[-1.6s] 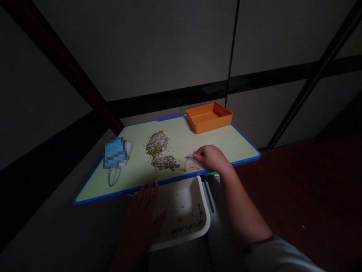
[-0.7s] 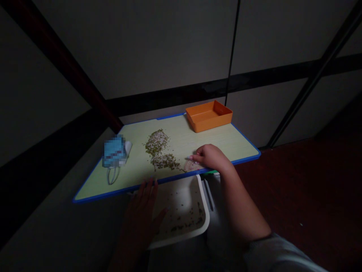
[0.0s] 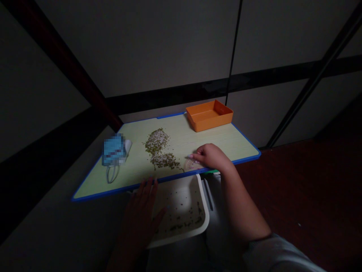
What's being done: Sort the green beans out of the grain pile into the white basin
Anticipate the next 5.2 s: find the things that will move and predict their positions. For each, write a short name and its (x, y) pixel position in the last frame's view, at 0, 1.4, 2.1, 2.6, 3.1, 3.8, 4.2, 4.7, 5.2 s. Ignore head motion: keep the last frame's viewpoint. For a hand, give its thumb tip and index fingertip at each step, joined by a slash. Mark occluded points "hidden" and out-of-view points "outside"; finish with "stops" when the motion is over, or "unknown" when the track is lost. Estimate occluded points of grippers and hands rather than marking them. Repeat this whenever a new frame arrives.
translucent pink plastic scraper: (192, 162) (193, 163) (191, 164) (191, 164) (190, 164) stops
right hand: (189, 156)/(199, 163) (189, 156)/(200, 162) (188, 158)/(198, 164) (188, 157)/(198, 163) (187, 157)/(198, 164) (186, 157)/(196, 164) (187, 157)/(197, 163) (183, 159)/(192, 165) (185, 157)/(195, 161)

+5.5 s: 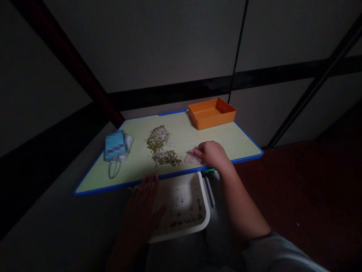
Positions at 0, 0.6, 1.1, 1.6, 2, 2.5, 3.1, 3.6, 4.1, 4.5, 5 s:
translucent pink plastic scraper: (192, 158) (190, 158) (188, 161) (186, 164) (186, 162) (189, 159) (193, 154) (191, 155) (195, 151) (194, 154) (201, 142)
right hand: (191, 150)/(200, 156) (188, 151)/(198, 157) (186, 154)/(196, 160) (185, 157)/(195, 163) (183, 155)/(193, 162) (187, 151)/(197, 157) (194, 147)/(202, 153) (191, 146)/(199, 155) (197, 143)/(204, 150) (196, 145)/(203, 153) (203, 136)/(209, 142)

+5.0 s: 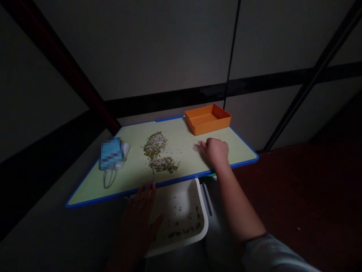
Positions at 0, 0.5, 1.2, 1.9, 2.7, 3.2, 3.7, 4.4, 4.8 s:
translucent pink plastic scraper: (199, 148) (235, 134) (190, 158) (186, 163) (188, 160) (194, 156) (189, 158) (189, 163) (189, 160)
right hand: (200, 142)/(206, 148) (246, 126)/(233, 139) (192, 151)/(197, 158) (188, 155)/(193, 162) (190, 153)/(195, 157) (198, 149)/(202, 155) (191, 150)/(196, 154) (188, 155)/(194, 162) (191, 152)/(197, 158)

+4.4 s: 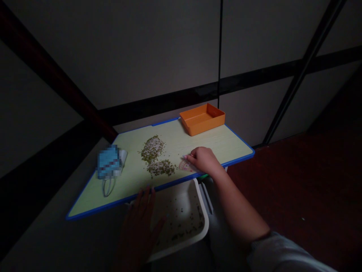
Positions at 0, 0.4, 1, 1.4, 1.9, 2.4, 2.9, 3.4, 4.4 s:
translucent pink plastic scraper: (186, 164) (187, 161) (193, 150) (187, 147) (167, 152) (171, 159) (178, 163) (185, 161) (190, 165)
right hand: (185, 156)/(192, 162) (188, 153)/(194, 158) (195, 144)/(201, 148) (188, 143)/(195, 144) (166, 147)/(174, 147) (168, 154)/(176, 153) (175, 159)/(184, 156) (184, 153)/(192, 155) (190, 159)/(199, 163)

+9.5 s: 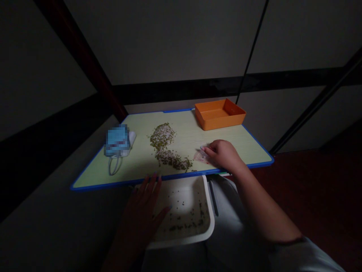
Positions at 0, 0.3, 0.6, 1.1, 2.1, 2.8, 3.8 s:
translucent pink plastic scraper: (201, 155) (200, 155) (199, 155) (198, 156) (199, 163) stops
right hand: (203, 148)/(211, 157) (203, 148)/(211, 157) (200, 148)/(207, 155) (197, 149)/(208, 156) (197, 156)/(209, 161) stops

